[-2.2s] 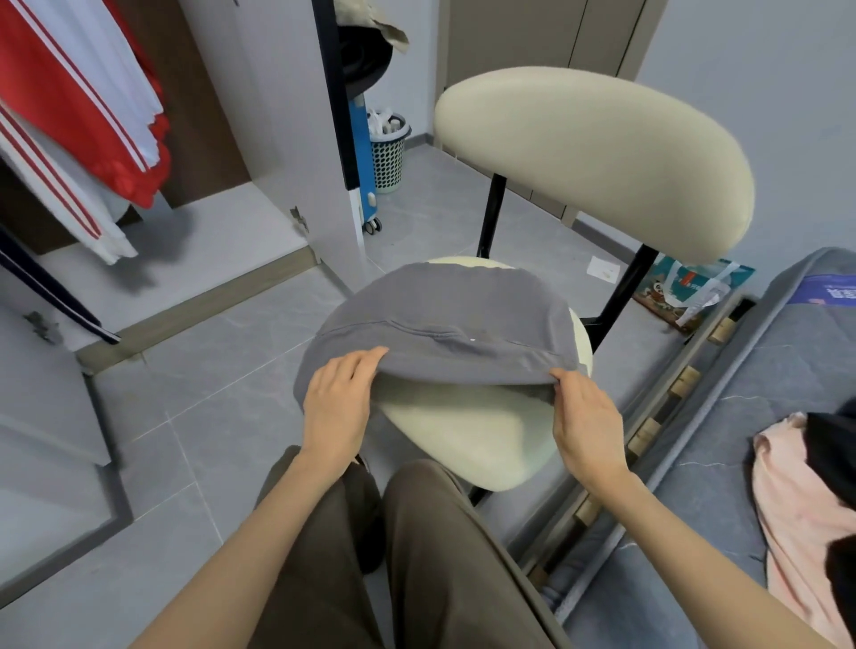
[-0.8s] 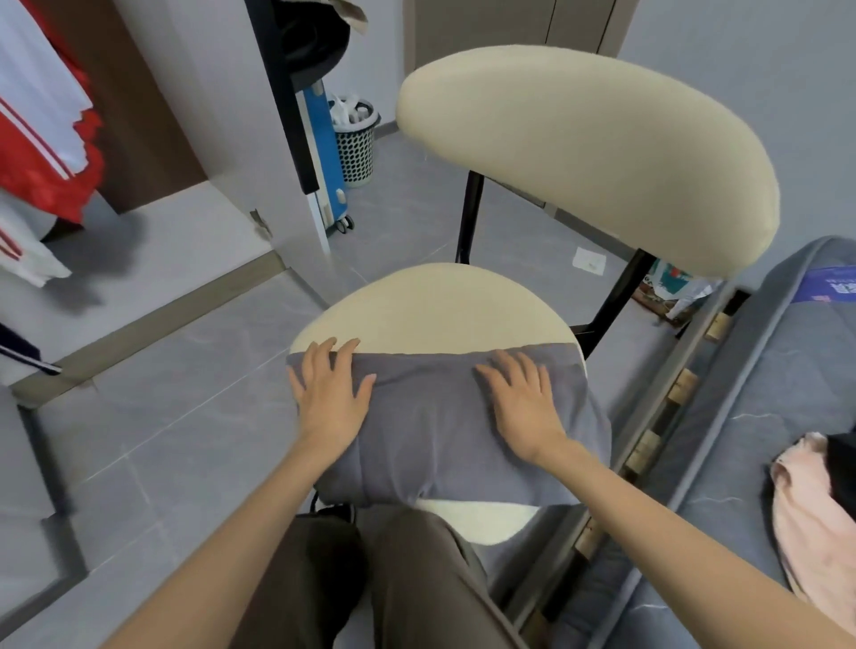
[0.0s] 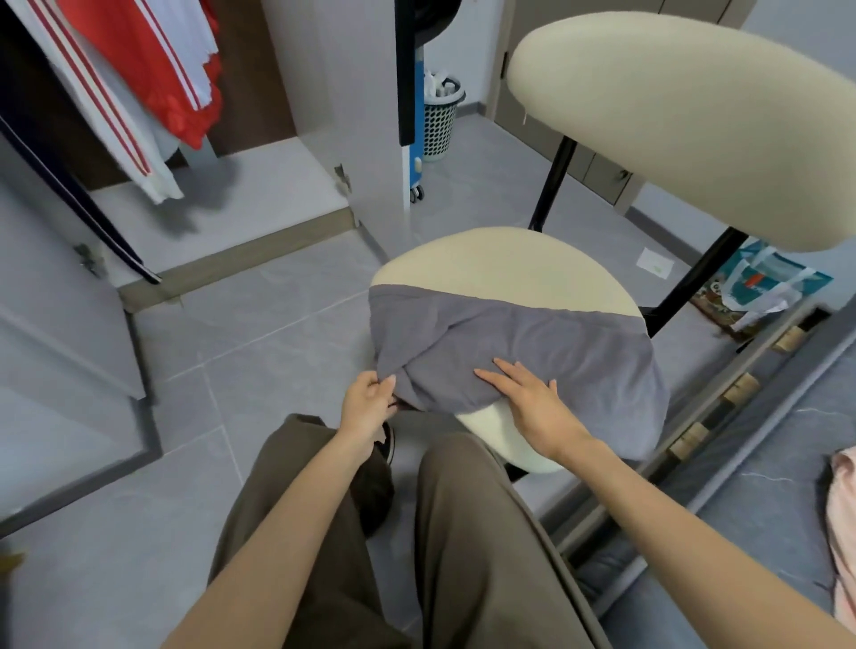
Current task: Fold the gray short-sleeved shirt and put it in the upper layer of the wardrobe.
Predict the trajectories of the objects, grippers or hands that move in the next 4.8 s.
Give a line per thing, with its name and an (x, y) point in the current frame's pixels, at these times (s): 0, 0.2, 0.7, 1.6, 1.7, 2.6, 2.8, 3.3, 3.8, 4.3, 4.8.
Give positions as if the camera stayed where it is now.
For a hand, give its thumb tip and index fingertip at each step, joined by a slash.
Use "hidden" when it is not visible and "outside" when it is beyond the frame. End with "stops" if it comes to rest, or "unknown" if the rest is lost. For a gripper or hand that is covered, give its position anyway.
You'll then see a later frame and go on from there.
left hand: (391, 377)/(393, 386) (351, 347)/(360, 350) (376, 342)/(382, 348) (440, 323)/(447, 301) (491, 338)/(501, 317) (526, 361)/(516, 331) (528, 349)/(523, 316) (505, 295)/(505, 294) (521, 332)/(524, 308) (497, 301)/(510, 282) (540, 309)/(540, 289)
right hand: (525, 399)/(482, 366) (535, 388)/(496, 360) (512, 412)/(483, 402) (535, 368)/(523, 350) (580, 376)/(579, 355) (657, 403)/(678, 397) (653, 364)/(673, 346) (654, 299)/(651, 288) (538, 367)/(563, 340) (553, 346)/(562, 320) (575, 396)/(601, 373)

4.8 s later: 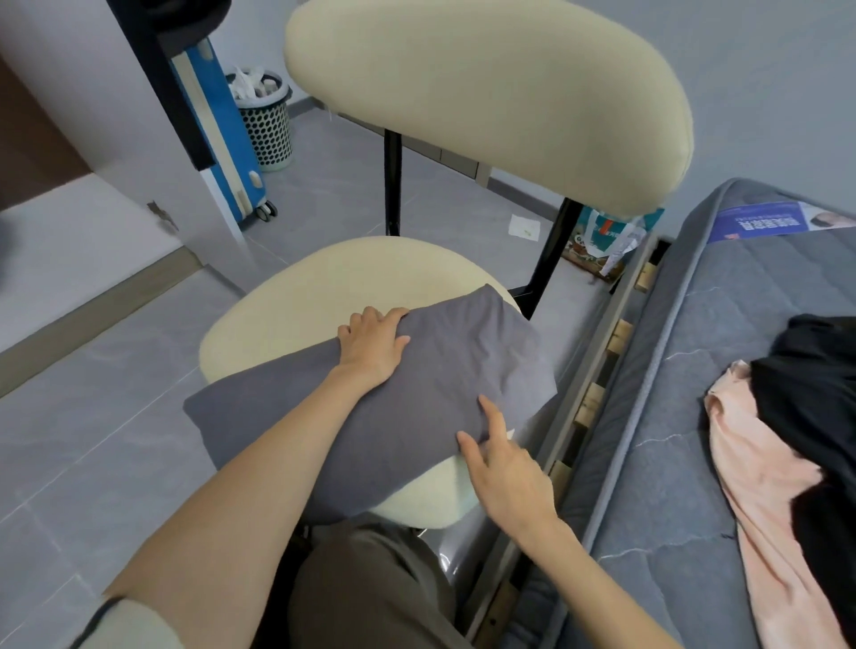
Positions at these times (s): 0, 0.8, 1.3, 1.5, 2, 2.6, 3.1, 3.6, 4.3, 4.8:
gray short-sleeved shirt: (388, 404) (349, 389) (335, 387) (332, 389) (351, 372) (367, 52) (416, 394) (429, 376) (423, 358) (423, 361)
left hand: (405, 331)/(401, 306) (327, 298)/(298, 266) (309, 278)/(314, 246) (284, 290)/(279, 247) (238, 251)/(186, 239) (202, 39)/(144, 21) (346, 472)/(318, 453) (358, 329)/(354, 341) (362, 309)/(352, 329) (379, 322)/(346, 320)
right hand: (460, 429)/(481, 391) (431, 315)/(451, 304) (415, 311)/(416, 262) (416, 306)/(411, 242) (459, 207)/(470, 182) (521, 50)/outside (501, 461)/(517, 427) (506, 341)/(511, 345) (478, 336)/(502, 321) (473, 337)/(500, 332)

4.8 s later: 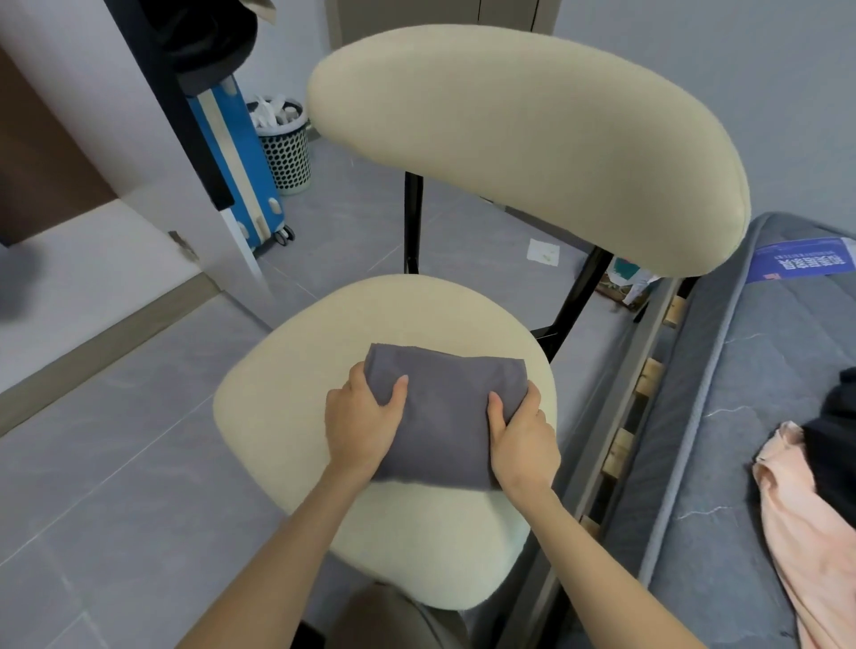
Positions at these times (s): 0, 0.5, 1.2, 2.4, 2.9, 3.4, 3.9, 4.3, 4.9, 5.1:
gray short-sleeved shirt: (444, 416) (425, 399) outside hidden hidden hidden hidden hidden hidden hidden
left hand: (399, 374)/(364, 368) (366, 348)/(348, 352) unknown
right hand: (498, 392)/(526, 384) (476, 353)/(502, 341) outside unknown

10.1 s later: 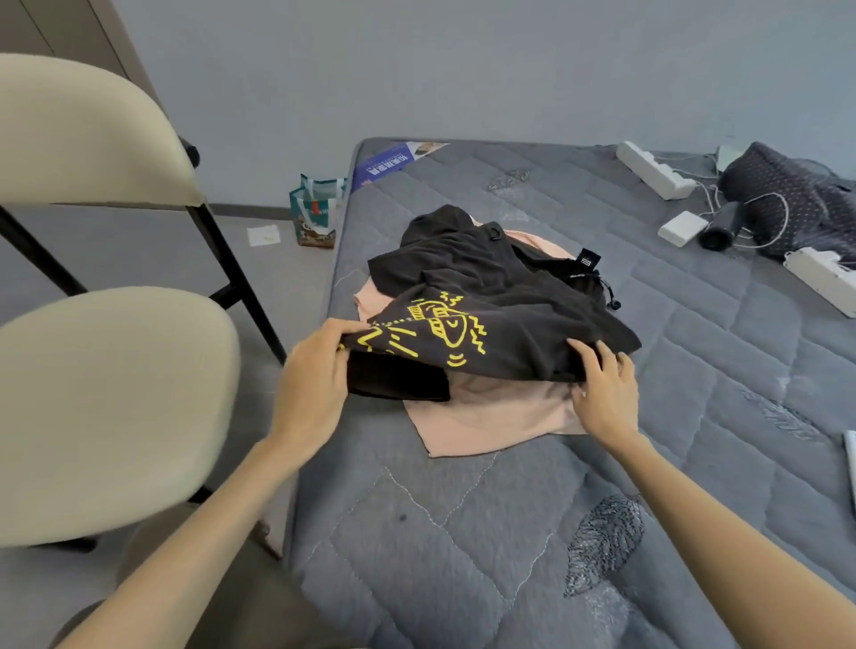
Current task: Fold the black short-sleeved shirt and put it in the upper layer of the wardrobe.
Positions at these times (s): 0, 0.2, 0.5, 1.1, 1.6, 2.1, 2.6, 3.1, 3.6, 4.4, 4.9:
black garment with yellow print: (492, 308) (453, 309) (417, 314) (419, 332) (409, 313) (299, 324) hidden hidden hidden hidden hidden
left hand: (337, 347)/(362, 327) (265, 351)/(290, 332) (300, 381)/(303, 328) (444, 465)/(423, 397) (378, 397)/(383, 376) (164, 333)/(179, 318) unknown
right hand: (585, 388)/(578, 344) (546, 378)/(542, 367) (444, 351)/(438, 349) (508, 371)/(507, 348) (498, 374)/(468, 324) (424, 319)/(406, 300) outside unknown

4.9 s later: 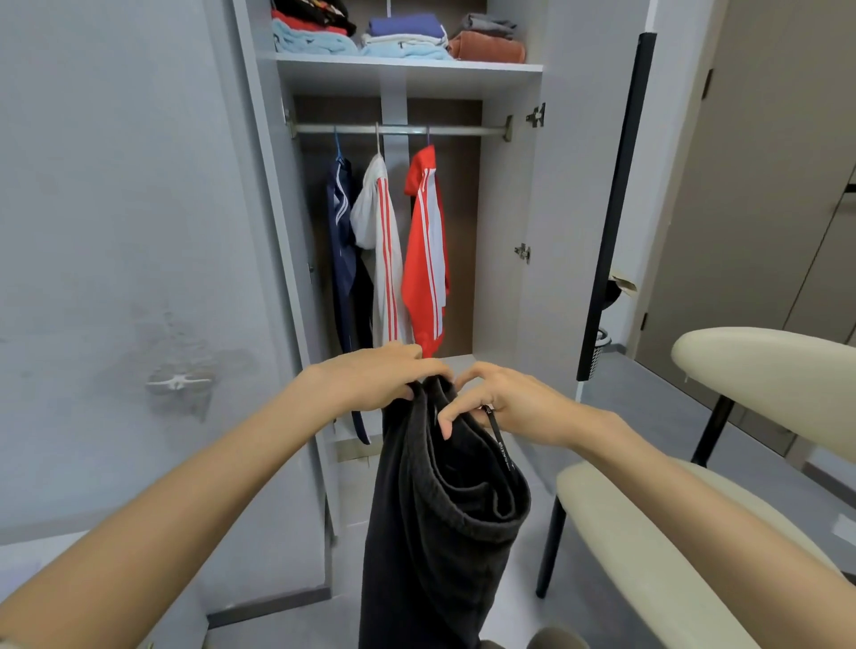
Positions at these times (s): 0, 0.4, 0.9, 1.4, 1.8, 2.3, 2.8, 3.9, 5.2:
black garment with yellow print: (439, 522) (428, 500) (407, 481) (461, 450) (445, 452) (479, 355) (602, 352) (774, 580) (717, 566)
left hand: (417, 385)/(456, 370) (410, 363)/(419, 355) (398, 339)/(406, 325) (351, 343)/(357, 331) (378, 354)/(382, 356) (450, 287)/(444, 286) (597, 339)/(579, 334) (821, 593)/(790, 582) outside/(812, 636)
right hand: (485, 414)/(440, 433) (558, 399)/(501, 408) (481, 448)/(481, 413) (477, 339)/(480, 325) (502, 347)/(498, 339) (541, 299)/(529, 285) (696, 327)/(685, 309) outside outside/(811, 618)

